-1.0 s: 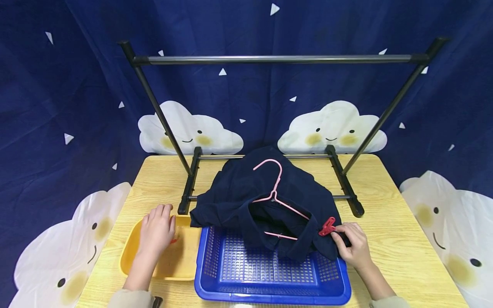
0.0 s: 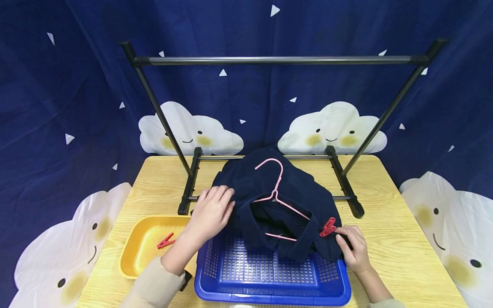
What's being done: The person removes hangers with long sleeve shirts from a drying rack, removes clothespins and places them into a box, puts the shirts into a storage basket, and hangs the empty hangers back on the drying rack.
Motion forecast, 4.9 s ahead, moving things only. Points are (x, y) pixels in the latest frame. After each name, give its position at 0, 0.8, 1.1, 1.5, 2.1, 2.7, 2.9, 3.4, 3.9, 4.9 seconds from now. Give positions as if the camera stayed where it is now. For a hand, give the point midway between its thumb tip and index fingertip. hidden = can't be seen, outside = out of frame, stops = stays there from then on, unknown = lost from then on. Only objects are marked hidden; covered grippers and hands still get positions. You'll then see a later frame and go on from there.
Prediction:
red clothespin: (328, 227) (328, 227) (328, 227) (328, 227) (329, 225) (328, 227) (328, 226) (328, 227) (331, 224) (322, 210)
navy long sleeve shirt: (265, 204) (251, 195) (254, 197) (260, 203) stops
pink wire hanger: (275, 196) (279, 182) (276, 188) (274, 195) stops
left hand: (236, 197) (296, 200) (311, 207) (325, 215) (333, 220) (334, 222) (333, 223) (334, 224) (336, 218) (328, 210)

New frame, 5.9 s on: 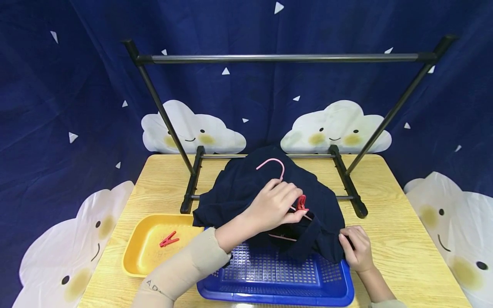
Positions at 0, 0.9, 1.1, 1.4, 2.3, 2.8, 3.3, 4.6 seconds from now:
red clothespin: (301, 203) (256, 196) (245, 194) (224, 190) (183, 207) (179, 226) (184, 234) hidden
navy long sleeve shirt: (250, 193) (268, 206) stops
pink wire hanger: (281, 178) (275, 195) (275, 195) stops
left hand: (305, 202) (259, 194) (247, 192) (226, 190) (186, 208) (183, 227) (189, 236) (192, 238)

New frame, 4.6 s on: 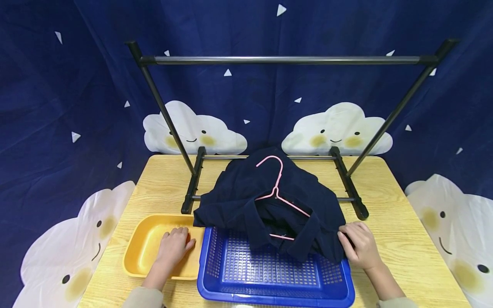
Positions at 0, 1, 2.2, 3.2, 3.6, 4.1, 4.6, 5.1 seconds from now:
left hand: (193, 239) (190, 234) (241, 192) (260, 200) (261, 200) (260, 199) (261, 199) (261, 194)

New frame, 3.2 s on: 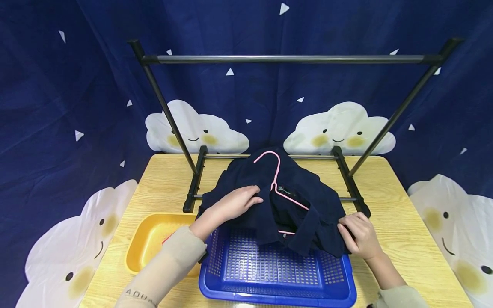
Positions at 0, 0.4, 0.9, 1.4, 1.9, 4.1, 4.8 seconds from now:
pink wire hanger: (274, 187) (275, 188) (275, 188) (276, 188) (275, 186) (253, 172) (260, 173)
left hand: (262, 199) (263, 199) (262, 199) (263, 199) (263, 193) (245, 175) (250, 176)
right hand: (341, 225) (341, 225) (325, 211) (307, 207) (316, 208) (333, 210) (314, 219)

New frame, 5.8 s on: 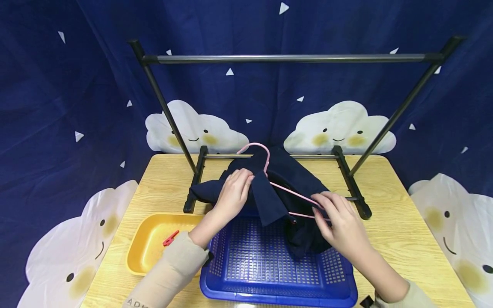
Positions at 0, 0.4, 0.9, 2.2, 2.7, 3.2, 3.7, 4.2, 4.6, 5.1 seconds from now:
pink wire hanger: (267, 175) (270, 178) (272, 180) (300, 175) (311, 172) (326, 166) (339, 159) (348, 149) (347, 148) (343, 149)
left hand: (256, 178) (258, 179) (261, 181) (237, 170) (227, 169) (221, 166) (217, 166) (244, 175) (284, 196) (298, 222)
right hand: (314, 203) (304, 201) (305, 201) (341, 197) (352, 195) (366, 192) (377, 186) (384, 179) (382, 178) (377, 178)

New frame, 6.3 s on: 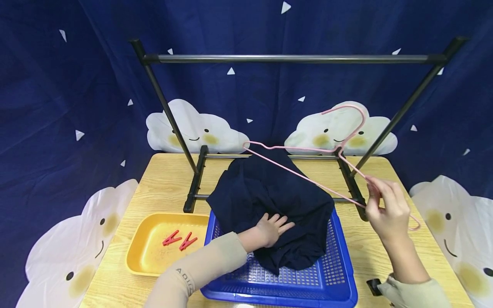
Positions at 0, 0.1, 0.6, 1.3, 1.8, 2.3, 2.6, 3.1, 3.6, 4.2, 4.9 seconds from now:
pink wire hanger: (339, 151) (340, 151) (341, 145) (338, 140) (328, 133) (312, 108) (309, 88) (299, 86) (294, 94) stops
left hand: (286, 232) (287, 230) (268, 190) (186, 135) (178, 133) stops
right hand: (373, 180) (374, 180) (376, 177) (374, 170) (364, 161) (349, 137) (345, 119) (333, 113) (327, 120) (325, 121) (320, 125)

